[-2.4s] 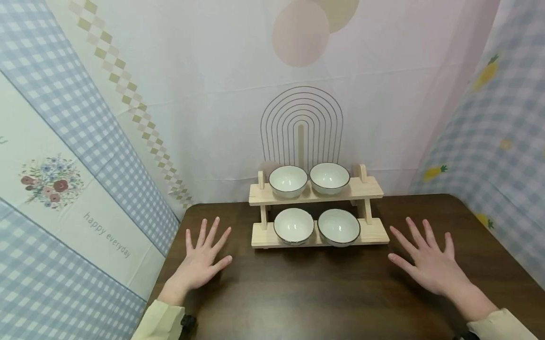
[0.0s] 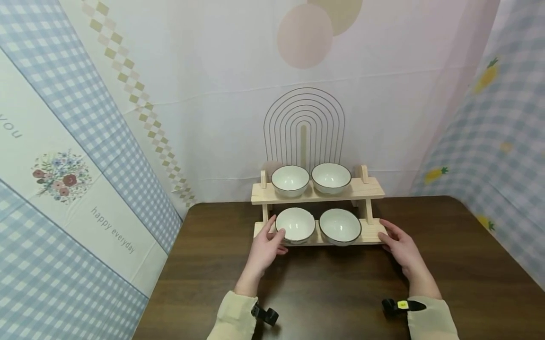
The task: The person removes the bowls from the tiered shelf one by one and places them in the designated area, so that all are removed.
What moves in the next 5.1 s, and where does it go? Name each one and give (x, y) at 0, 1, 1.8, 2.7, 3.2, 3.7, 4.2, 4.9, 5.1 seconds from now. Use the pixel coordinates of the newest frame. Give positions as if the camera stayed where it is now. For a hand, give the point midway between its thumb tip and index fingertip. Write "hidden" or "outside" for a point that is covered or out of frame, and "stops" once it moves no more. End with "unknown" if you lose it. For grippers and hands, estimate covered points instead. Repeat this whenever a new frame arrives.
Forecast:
white bowl with dark rim: (295, 226) (295, 226) (295, 230) (298, 237) (308, 251) (329, 262) (348, 264) (365, 264) (366, 262)
left hand: (283, 222) (282, 221) (281, 223) (287, 227) (298, 236) (319, 246) (336, 249) (351, 248) (351, 248)

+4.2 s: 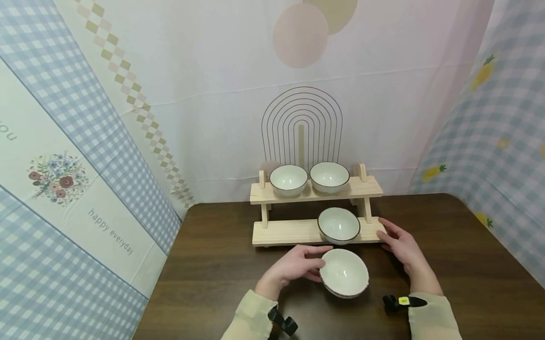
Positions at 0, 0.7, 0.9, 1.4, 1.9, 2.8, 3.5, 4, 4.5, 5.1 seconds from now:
white bowl with dark rim: (344, 273) (361, 274) (362, 271) (364, 270) (365, 271) stops
left hand: (331, 257) (347, 257) (347, 256) (349, 257) (349, 256) (352, 260) (351, 260) (351, 260) (349, 260) (337, 254)

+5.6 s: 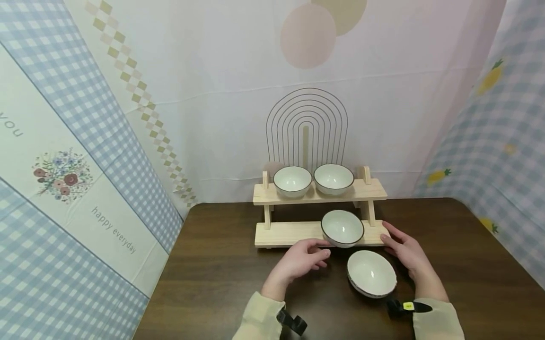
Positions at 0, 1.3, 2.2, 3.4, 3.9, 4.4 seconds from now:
left hand: (332, 248) (324, 222) (328, 218) stops

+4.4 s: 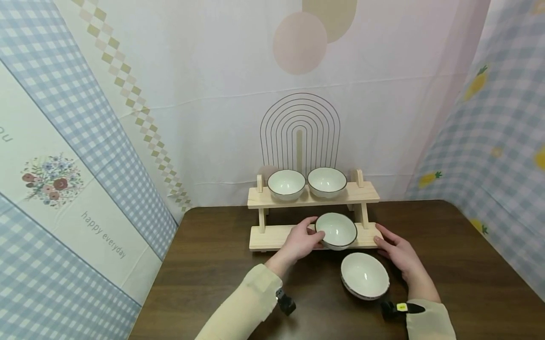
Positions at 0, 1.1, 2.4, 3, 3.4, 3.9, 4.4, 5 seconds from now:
white bowl with dark rim: (336, 231) (336, 232) (331, 233) (326, 233) (325, 240) (321, 245) (316, 256) (315, 267)
left hand: (323, 225) (323, 225) (317, 227) (313, 229) (312, 234) (308, 240) (303, 248) (303, 255)

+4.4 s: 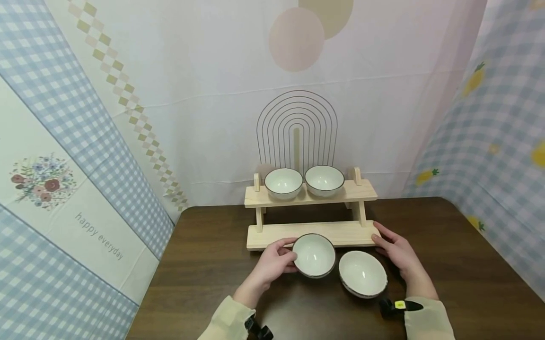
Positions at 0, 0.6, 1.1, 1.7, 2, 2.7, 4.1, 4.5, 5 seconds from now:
white bowl with dark rim: (313, 256) (313, 267) (313, 273) (313, 277) stops
left hand: (300, 248) (301, 256) (301, 260) stops

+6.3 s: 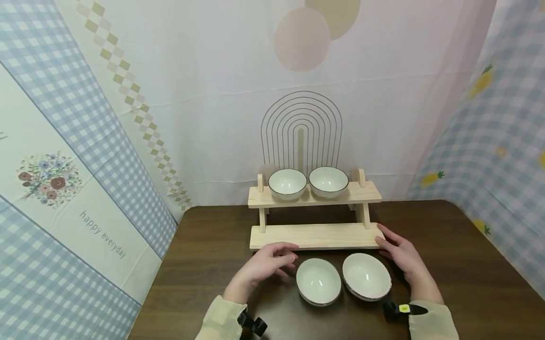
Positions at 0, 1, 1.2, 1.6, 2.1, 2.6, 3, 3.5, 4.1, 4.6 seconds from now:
left hand: (299, 252) (276, 190) (276, 186) (274, 181) (277, 183) (276, 183) (277, 181) (277, 181) (275, 183) (274, 189)

